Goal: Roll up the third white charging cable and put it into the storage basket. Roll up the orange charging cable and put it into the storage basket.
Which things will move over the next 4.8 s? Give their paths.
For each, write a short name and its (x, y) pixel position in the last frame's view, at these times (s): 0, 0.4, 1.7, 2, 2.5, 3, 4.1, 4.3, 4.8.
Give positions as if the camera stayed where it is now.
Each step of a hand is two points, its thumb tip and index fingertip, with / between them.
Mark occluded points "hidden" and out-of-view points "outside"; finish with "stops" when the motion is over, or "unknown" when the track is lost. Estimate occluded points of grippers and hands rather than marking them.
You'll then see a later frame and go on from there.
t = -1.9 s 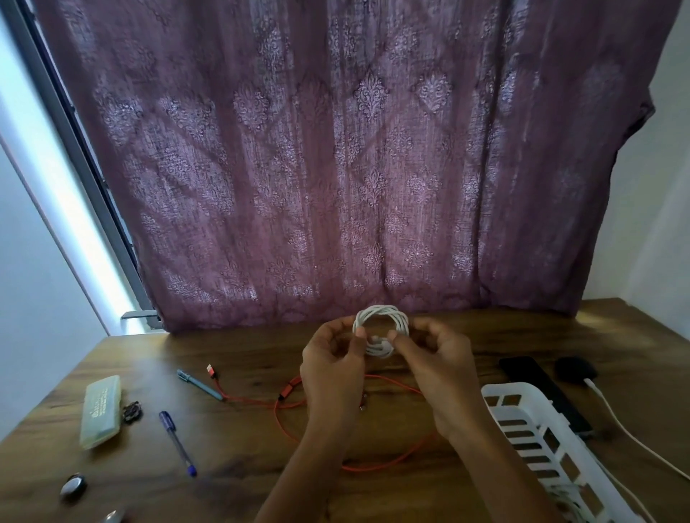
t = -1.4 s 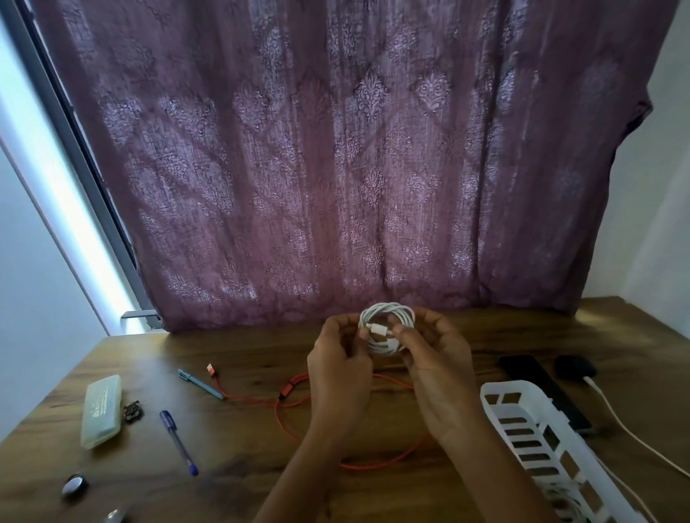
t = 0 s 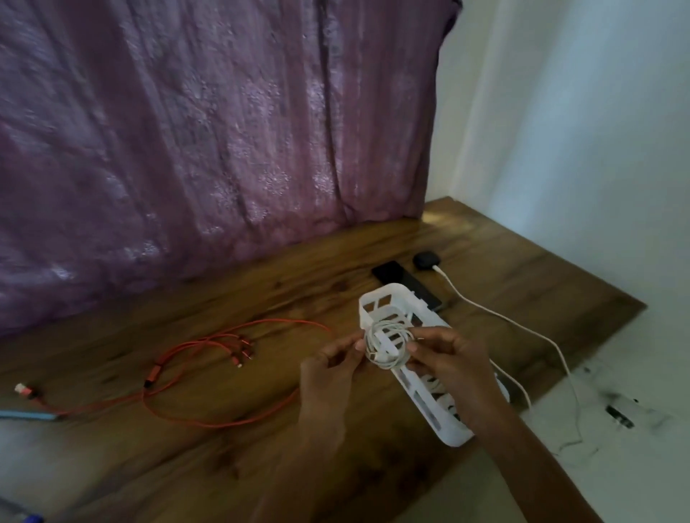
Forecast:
white charging cable: (388, 343) (419, 312) (402, 344) stops
orange multi-head charging cable: (210, 361) (210, 361) (210, 361) (210, 361) (210, 361) (194, 364) (162, 310) (158, 281) (185, 295)
left hand: (369, 347)/(371, 336) (394, 333)/(382, 322) (387, 343)/(365, 338) (316, 361)/(307, 351) (167, 417)/(163, 402) (144, 423)/(144, 406) (135, 314)/(145, 331) (107, 285)/(130, 300) (150, 287)/(171, 316)
right hand: (410, 346)/(407, 333) (432, 306)/(426, 299) (415, 331)/(400, 316) (359, 318)/(351, 300) (210, 358)/(229, 336) (178, 360)/(191, 351) (165, 300)/(145, 300) (187, 285)/(175, 291) (198, 291)/(194, 287)

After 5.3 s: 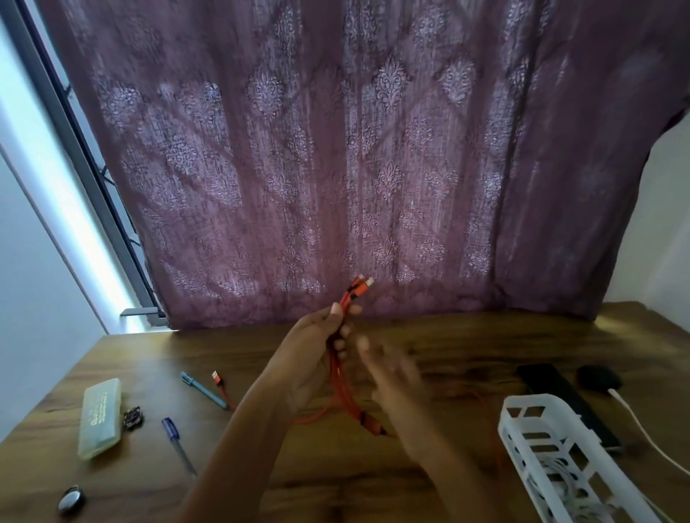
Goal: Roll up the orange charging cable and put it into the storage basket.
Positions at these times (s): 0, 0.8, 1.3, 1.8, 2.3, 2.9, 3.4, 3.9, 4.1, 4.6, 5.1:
orange multi-head charging cable: (339, 361) (376, 325) (376, 314) (342, 312) (327, 335) (371, 331) (334, 308) (313, 327) (352, 341) (381, 332) (342, 312)
left hand: (341, 303)/(366, 309) (285, 287)/(354, 319) (362, 335)/(381, 343) (313, 284)/(329, 284) (322, 304)/(334, 301) (351, 312)/(386, 338) (305, 280)/(345, 282) (310, 309)/(326, 317) (351, 324)/(365, 341) (367, 289)/(400, 323) (313, 283)/(349, 287)
right hand: (356, 346)/(355, 343) (427, 317)/(422, 343) (410, 292)/(405, 293) (373, 365)/(371, 341) (366, 360)/(362, 364) (399, 275)/(390, 270) (379, 339)/(372, 318) (364, 370)/(357, 365) (374, 322)/(373, 324) (405, 284)/(390, 275) (377, 347)/(371, 331)

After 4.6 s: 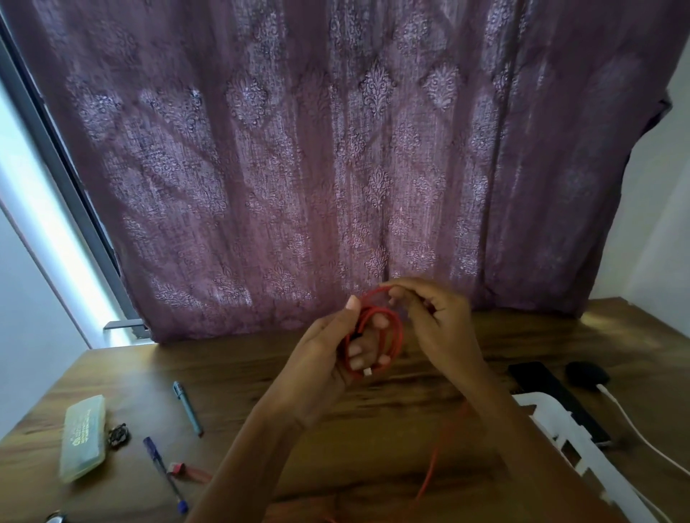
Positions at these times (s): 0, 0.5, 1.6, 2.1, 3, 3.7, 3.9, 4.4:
orange multi-head charging cable: (373, 338) (334, 318) (394, 346) (371, 325) (369, 332) (371, 340) (372, 335) (383, 341)
left hand: (358, 294)/(392, 328) (303, 290)/(340, 293) (386, 306)/(412, 344) (353, 288)/(368, 311) (357, 307)/(362, 332) (355, 318)/(360, 322) (357, 317)/(359, 326) (369, 322)/(373, 322)
right hand: (396, 288)/(381, 280) (370, 353)/(364, 337) (408, 283)/(399, 279) (384, 327)/(367, 331) (386, 324)/(374, 321) (389, 318)/(395, 322) (377, 329)/(391, 335) (395, 308)/(405, 316)

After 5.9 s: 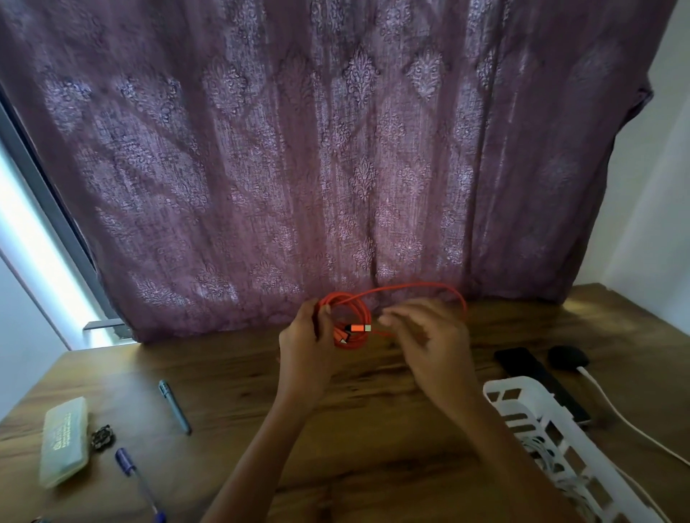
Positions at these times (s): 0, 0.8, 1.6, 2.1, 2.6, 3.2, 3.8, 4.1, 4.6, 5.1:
orange multi-head charging cable: (346, 319) (325, 318) (352, 328) (382, 338) (387, 335) (390, 326) (395, 322) (399, 319) (383, 306) (387, 318)
left hand: (322, 305)/(329, 314) (299, 303)/(310, 316) (329, 315)/(340, 327) (370, 342)/(366, 331) (371, 311)/(382, 301) (368, 309)/(387, 286) (368, 305)/(382, 284) (369, 305)/(381, 282) (356, 293)/(356, 271) (359, 312)/(363, 287)
right hand: (380, 321)/(380, 311) (470, 322)/(466, 320) (392, 325)/(394, 322) (378, 302)/(383, 294) (378, 320)/(379, 280) (395, 315)/(400, 290) (401, 312)/(412, 283) (413, 313)/(404, 307) (402, 310)/(416, 307) (422, 304)/(411, 302)

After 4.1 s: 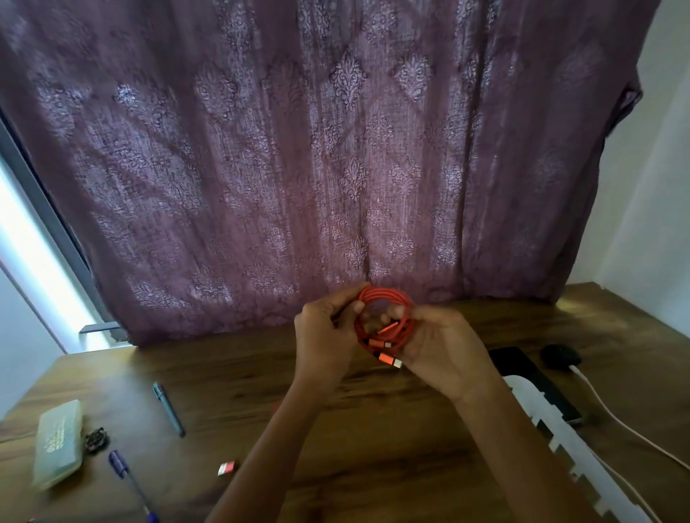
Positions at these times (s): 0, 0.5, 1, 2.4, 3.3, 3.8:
orange multi-head charging cable: (384, 319) (369, 307) (374, 318) (355, 305) (331, 302) (336, 313)
left hand: (355, 305)/(368, 282) (342, 294)/(343, 272) (346, 312)/(350, 288) (328, 297)/(325, 275) (299, 298)/(304, 274) (308, 308)/(312, 284)
right hand: (397, 313)/(388, 307) (388, 310)/(400, 307) (408, 304)/(398, 302) (357, 338)/(357, 328) (422, 354)/(413, 353) (386, 363)/(383, 345)

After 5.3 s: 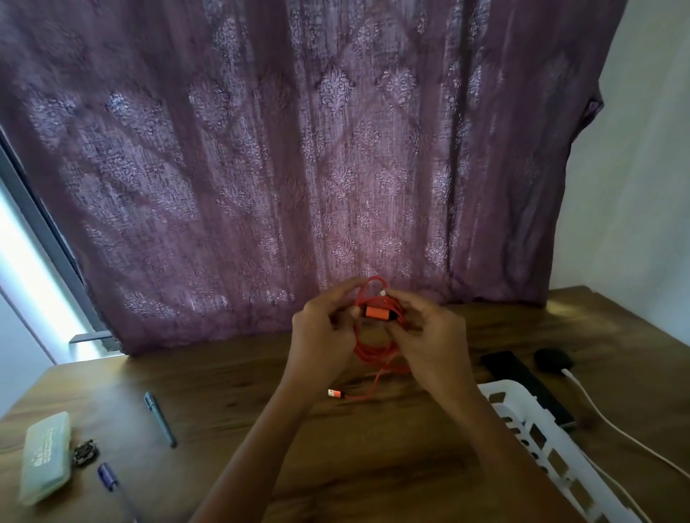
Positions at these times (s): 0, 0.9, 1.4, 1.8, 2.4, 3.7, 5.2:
orange multi-head charging cable: (377, 330) (378, 340) (372, 332) (353, 320) (364, 335) (361, 332) (358, 336)
left hand: (351, 311)/(373, 277) (361, 332)/(382, 307) (355, 321)/(373, 304) (334, 315)/(347, 300) (348, 325)/(362, 309) (347, 302)/(359, 330) (346, 313)/(358, 315)
right hand: (382, 319)/(383, 286) (373, 328)/(375, 312) (374, 310)/(388, 285) (417, 326)/(424, 323) (384, 314)/(377, 303) (355, 343)/(357, 321) (391, 309)/(397, 312)

